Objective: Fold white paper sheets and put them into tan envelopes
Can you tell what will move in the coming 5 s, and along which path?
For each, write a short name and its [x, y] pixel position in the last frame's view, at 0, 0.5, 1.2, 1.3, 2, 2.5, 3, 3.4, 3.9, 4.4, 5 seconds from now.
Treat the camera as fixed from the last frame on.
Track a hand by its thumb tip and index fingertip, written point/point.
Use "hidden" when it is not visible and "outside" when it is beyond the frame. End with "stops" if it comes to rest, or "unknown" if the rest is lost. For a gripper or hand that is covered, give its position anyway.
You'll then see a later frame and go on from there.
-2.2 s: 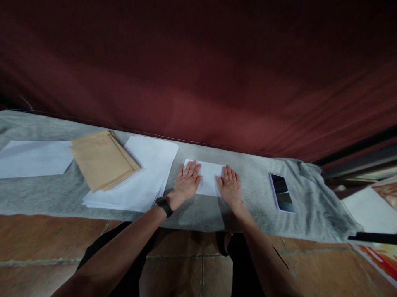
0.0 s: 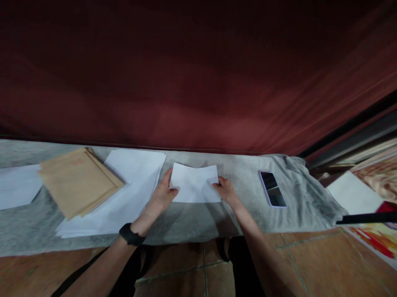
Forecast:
right hand: [214, 186]/[211, 186] [214, 188]/[213, 186] [196, 186]/[195, 177] [197, 187]/[196, 177] [206, 185]/[209, 174] [201, 183]/[201, 173] [194, 186]/[194, 176] [196, 186]/[196, 176] [199, 187]/[197, 177] [201, 186]/[204, 174] [208, 185]/[213, 173]

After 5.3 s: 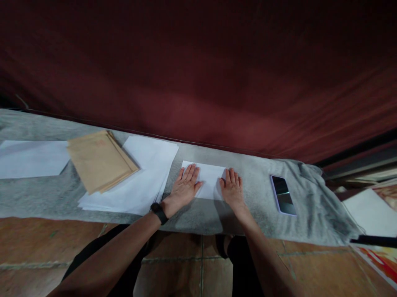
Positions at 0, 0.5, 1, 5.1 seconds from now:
left hand: [201, 183]/[198, 170] [199, 193]/[205, 179] [200, 191]/[199, 176] [203, 192]/[201, 177]
right hand: [222, 179]/[227, 171] [200, 191]/[204, 177] [210, 193]/[217, 179] [253, 201]/[251, 206]

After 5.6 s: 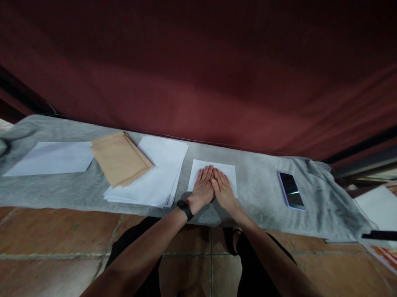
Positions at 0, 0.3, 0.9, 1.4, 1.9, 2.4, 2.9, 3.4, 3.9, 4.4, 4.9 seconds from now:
left hand: [214, 183]/[216, 171] [210, 178]/[210, 167] [204, 176]/[201, 164] [215, 191]/[218, 176] [216, 191]/[216, 177] [215, 190]/[213, 176] [206, 184]/[202, 171] [211, 192]/[215, 177] [210, 189]/[208, 175] [213, 192]/[215, 177] [212, 192]/[215, 177]
right hand: [213, 181]/[212, 171] [213, 177]/[214, 167] [222, 177]/[228, 167] [212, 186]/[214, 172] [219, 189]/[222, 174] [224, 188]/[230, 174] [233, 184]/[238, 174] [212, 191]/[214, 176] [217, 192]/[223, 178] [216, 189]/[218, 175] [213, 190]/[215, 177]

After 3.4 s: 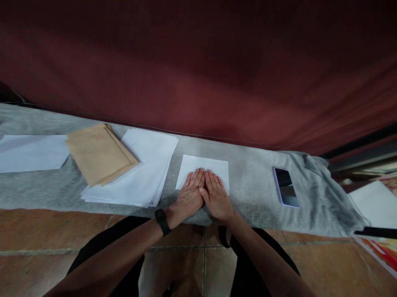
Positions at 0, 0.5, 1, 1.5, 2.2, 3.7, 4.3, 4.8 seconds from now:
left hand: [202, 190]/[206, 175] [200, 187]/[199, 172] [203, 190]/[206, 174] [202, 190]/[206, 174] [202, 189]/[203, 174] [202, 181]/[201, 167] [203, 176]/[204, 164] [204, 176]/[207, 166]
right hand: [201, 190]/[205, 173] [208, 190]/[215, 174] [207, 187]/[209, 172] [203, 188]/[206, 174] [212, 184]/[216, 172] [212, 181]/[216, 170] [211, 176]/[213, 166] [209, 173]/[209, 165]

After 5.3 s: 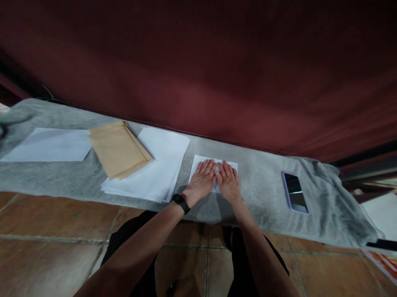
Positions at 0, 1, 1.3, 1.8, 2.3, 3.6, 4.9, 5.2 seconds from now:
left hand: [215, 176]/[216, 165] [210, 177]/[211, 163] [209, 176]/[211, 164] [208, 175]/[208, 163] [209, 174]/[208, 161] [210, 172]/[208, 160] [204, 162]/[202, 158] [201, 163]/[198, 156]
right hand: [218, 174]/[219, 165] [217, 176]/[219, 166] [217, 177]/[219, 166] [220, 178]/[223, 166] [224, 178]/[227, 167] [225, 174]/[231, 164] [240, 166]/[239, 171] [236, 170]/[236, 174]

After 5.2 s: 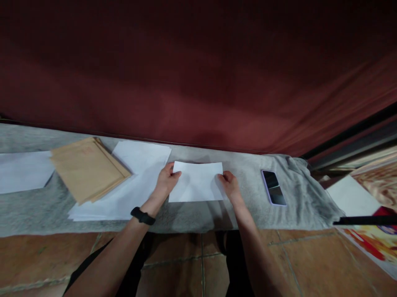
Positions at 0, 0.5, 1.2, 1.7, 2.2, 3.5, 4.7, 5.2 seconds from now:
left hand: [183, 173]/[180, 165] [189, 181]/[189, 168] [194, 191]/[191, 177] [197, 197]/[194, 180] [192, 206]/[201, 197] [187, 188]/[184, 174] [194, 183]/[193, 170] [188, 182]/[183, 170]
right hand: [219, 175]/[220, 179] [219, 178]/[221, 171] [203, 190]/[207, 177] [211, 187]/[217, 176] [204, 190]/[206, 179] [206, 189]/[211, 177] [201, 182]/[206, 172] [210, 184]/[217, 174]

